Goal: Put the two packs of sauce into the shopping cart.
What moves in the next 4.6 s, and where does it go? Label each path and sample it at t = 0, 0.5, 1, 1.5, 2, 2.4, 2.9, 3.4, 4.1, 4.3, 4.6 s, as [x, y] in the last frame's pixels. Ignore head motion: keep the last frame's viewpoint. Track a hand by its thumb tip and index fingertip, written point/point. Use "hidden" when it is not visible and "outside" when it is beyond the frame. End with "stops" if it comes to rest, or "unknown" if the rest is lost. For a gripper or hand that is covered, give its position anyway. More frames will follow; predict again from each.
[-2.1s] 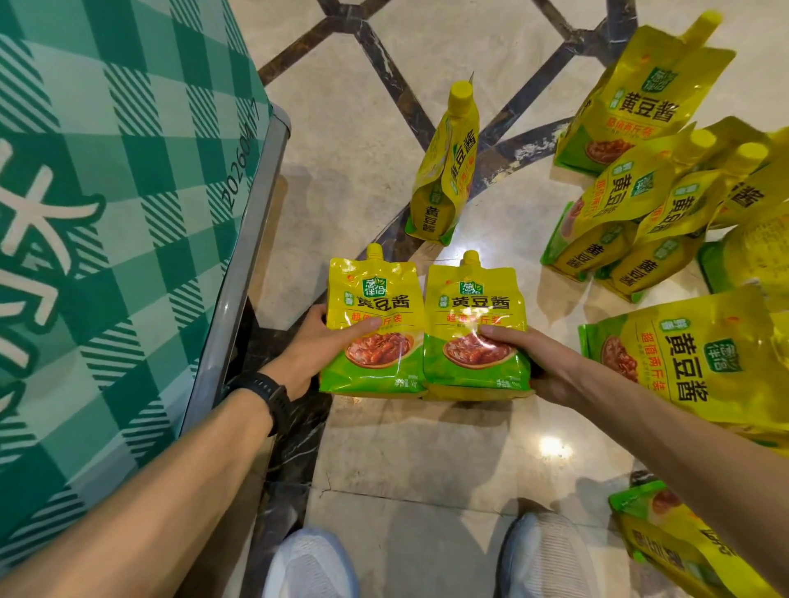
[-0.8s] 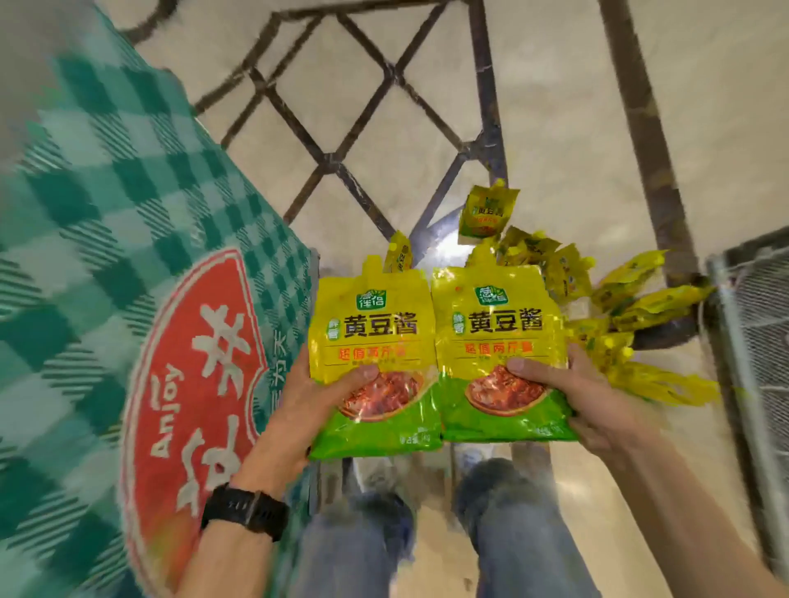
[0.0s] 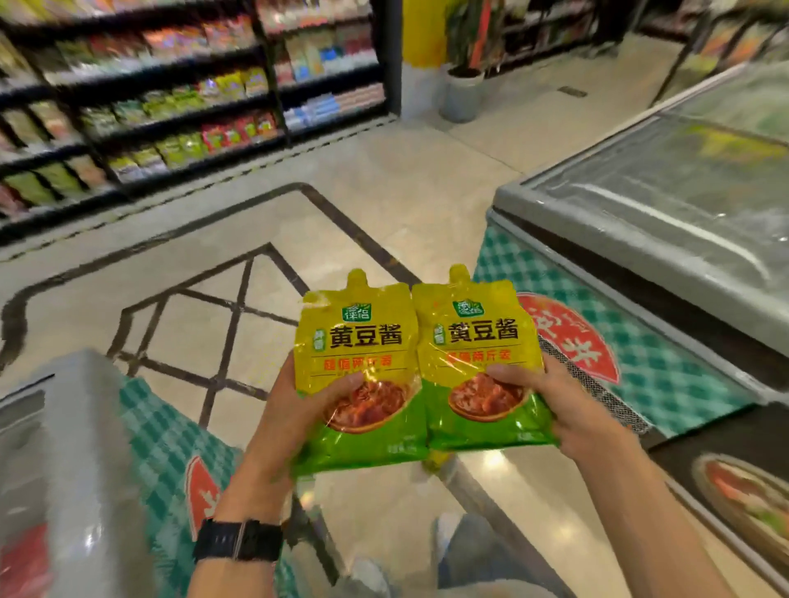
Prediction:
yellow soybean sauce pouch: [359, 375] [715, 432] outside outside outside hidden hidden hidden hidden hidden hidden
yellow soybean sauce pouch: [481, 365] outside outside outside hidden hidden hidden hidden hidden hidden hidden
left hand: [369, 385]/[340, 348] [749, 448]/[678, 386] outside outside unknown
right hand: [486, 385]/[479, 353] outside outside outside unknown

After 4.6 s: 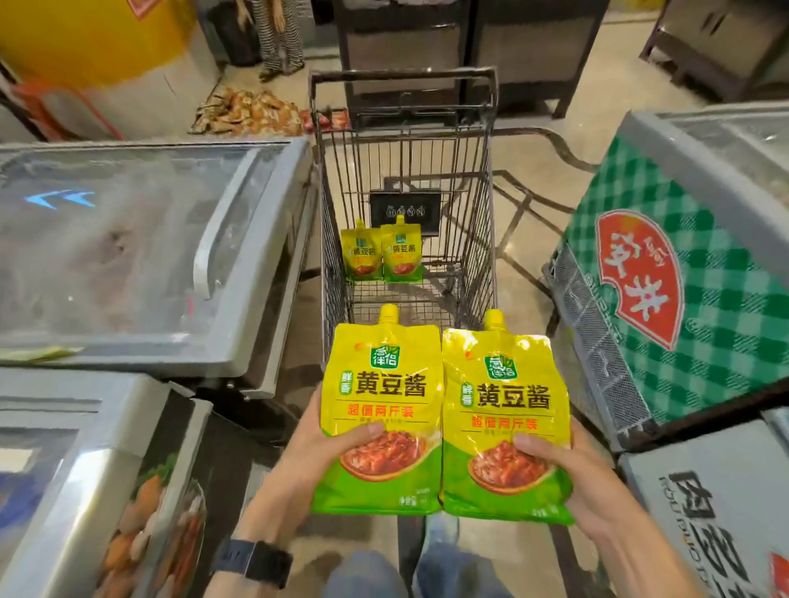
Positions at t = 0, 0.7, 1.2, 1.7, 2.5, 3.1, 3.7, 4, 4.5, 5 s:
yellow soybean sauce pouch: [382, 417] [376, 256] [387, 262] [384, 259] [374, 266] [374, 267] [369, 263] stops
yellow soybean sauce pouch: [505, 424] [440, 261] [425, 263] [419, 268] [404, 280] [435, 280] [437, 258] [435, 243] stops
left hand: [387, 441]/[362, 386] [381, 268]/[360, 253] [386, 272]/[374, 259] [388, 271]/[381, 256] [366, 263]/[368, 257] [371, 260]/[367, 258] [364, 251]/[362, 251] [361, 252]/[360, 252] [368, 249]/[366, 244] [350, 251]/[359, 244]
right hand: [521, 477]/[506, 415] [441, 283]/[458, 271] [421, 275]/[440, 268] [420, 283]/[426, 269] [388, 272]/[389, 262] [427, 273]/[430, 270] [441, 250]/[437, 243] [446, 226]/[436, 226] [435, 245]/[432, 238] [437, 242]/[433, 237]

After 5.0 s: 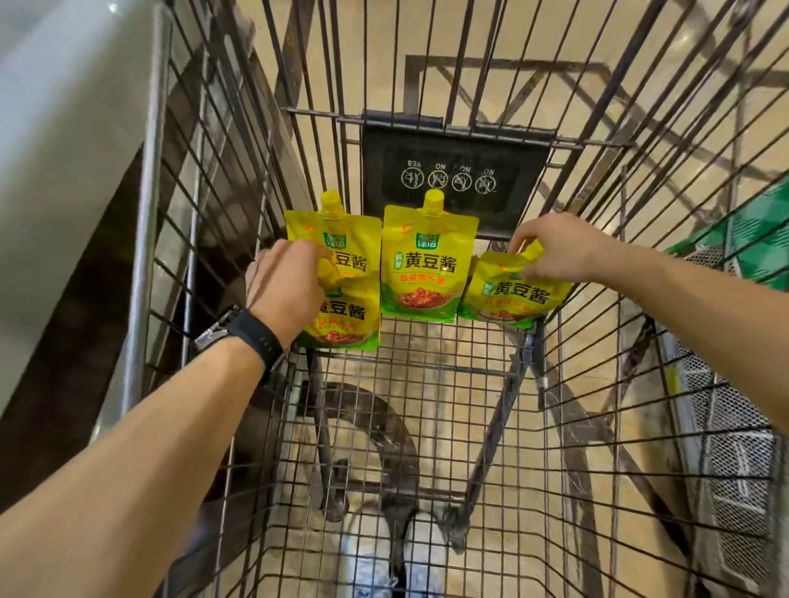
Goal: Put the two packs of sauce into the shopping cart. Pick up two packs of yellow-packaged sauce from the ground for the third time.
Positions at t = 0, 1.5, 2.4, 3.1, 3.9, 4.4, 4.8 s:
yellow soybean sauce pouch: [341, 311] [174, 528] hidden hidden hidden hidden hidden
yellow soybean sauce pouch: [514, 290] [650, 504] hidden hidden hidden hidden hidden
left hand: [305, 283]/[330, 258] outside unknown
right hand: [520, 274]/[510, 253] outside unknown

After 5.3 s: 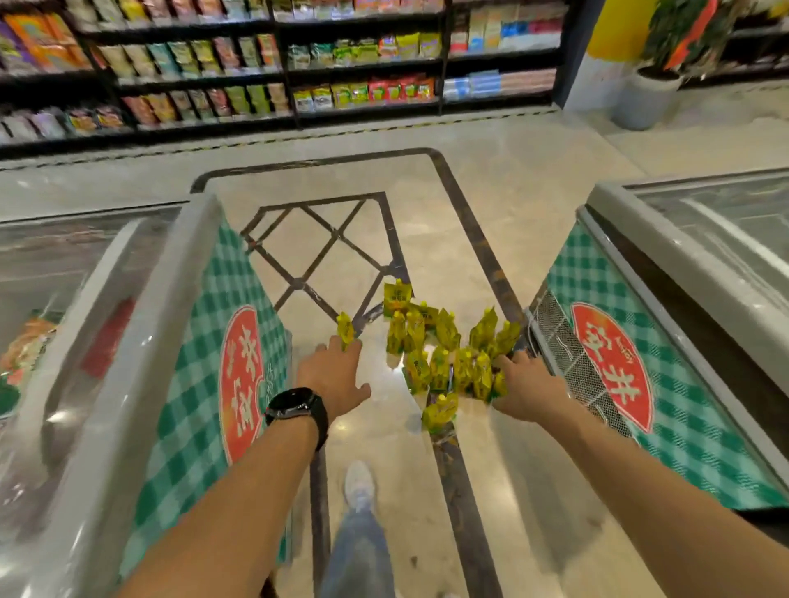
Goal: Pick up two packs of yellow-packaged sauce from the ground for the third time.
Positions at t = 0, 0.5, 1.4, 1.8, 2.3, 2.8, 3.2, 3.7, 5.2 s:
yellow soybean sauce pouch: [417, 372] [417, 372] [405, 374] [395, 373] [396, 375] [395, 376] [385, 391] [384, 397] [384, 408]
yellow soybean sauce pouch: [439, 414] [439, 414] [434, 408] [432, 407] [435, 406] [423, 403] [426, 402] [427, 406] [420, 410]
left hand: [370, 379]/[355, 343] [397, 347]/[396, 327] [408, 366]/[408, 359] [394, 367]/[393, 359] [392, 368]/[391, 367] [391, 370]/[390, 368] [383, 379]/[385, 375] [386, 384]/[389, 380] [387, 400]/[383, 395]
right hand: [492, 399]/[496, 356] [448, 374]/[453, 355] [438, 407]/[435, 399] [432, 394]/[440, 389] [438, 403]/[440, 400] [426, 399]/[423, 392] [431, 399]/[431, 391] [429, 406]/[427, 396] [423, 405]/[419, 405]

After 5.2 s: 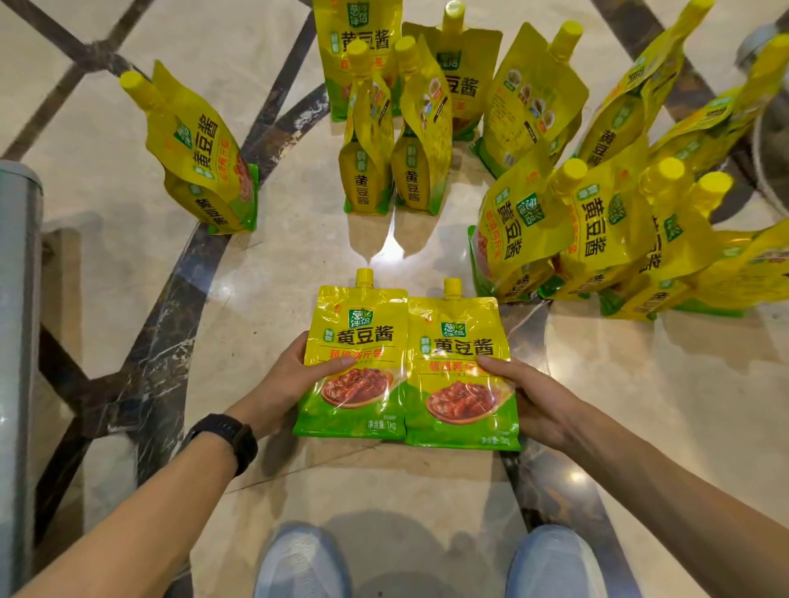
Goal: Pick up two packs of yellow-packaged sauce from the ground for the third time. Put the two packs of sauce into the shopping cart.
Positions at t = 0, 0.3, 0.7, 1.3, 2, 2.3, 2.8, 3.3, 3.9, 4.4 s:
yellow soybean sauce pouch: [355, 361] [354, 361] [356, 361] [342, 395] hidden hidden hidden hidden hidden hidden
yellow soybean sauce pouch: [460, 371] [460, 373] [459, 370] [472, 402] hidden hidden hidden hidden hidden hidden
left hand: [355, 360]/[347, 335] [354, 360]/[346, 336] [363, 378]/[346, 335] [359, 421]/[336, 366] unknown
right hand: [475, 363]/[458, 357] [464, 371]/[451, 362] [458, 379]/[451, 362] [472, 420]/[467, 389] unknown

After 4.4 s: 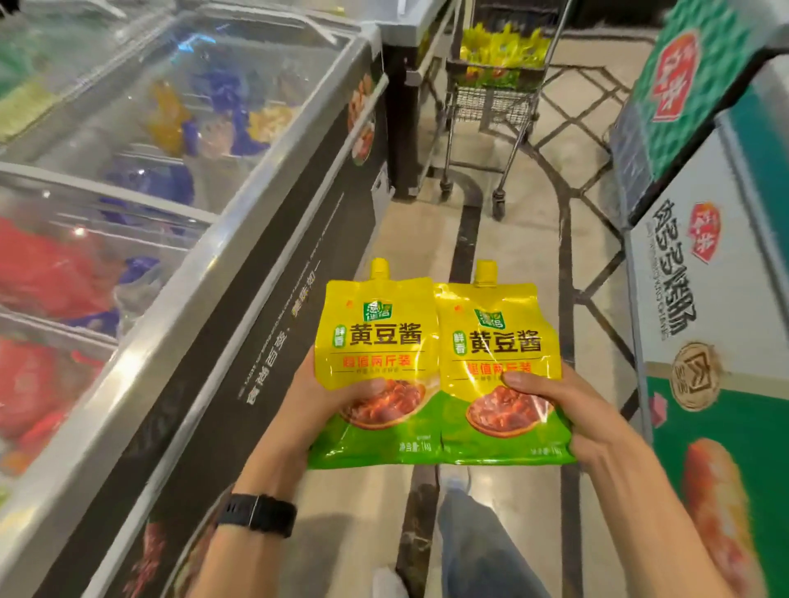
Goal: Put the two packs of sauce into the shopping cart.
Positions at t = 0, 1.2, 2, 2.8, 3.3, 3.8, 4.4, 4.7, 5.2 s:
yellow soybean sauce pouch: [376, 372] [466, 46] outside outside [491, 64] [488, 61] [491, 64] [490, 65] [501, 42]
yellow soybean sauce pouch: [502, 372] [527, 33] outside [529, 4] [515, 68] [509, 63] [504, 79] [522, 68] [530, 51]
left hand: [389, 398]/[365, 348] [471, 35]/[460, 55] outside outside [491, 66]/[482, 63] [489, 60]/[487, 57] [490, 64]/[489, 62] [489, 62]/[488, 61] [505, 40]/[500, 38]
right hand: [517, 402]/[489, 360] [531, 28]/[527, 46] outside [527, 5]/[535, 4] [512, 69]/[518, 67] [505, 56]/[512, 61] [495, 65]/[494, 66] [526, 61]/[521, 63] [533, 42]/[532, 45]

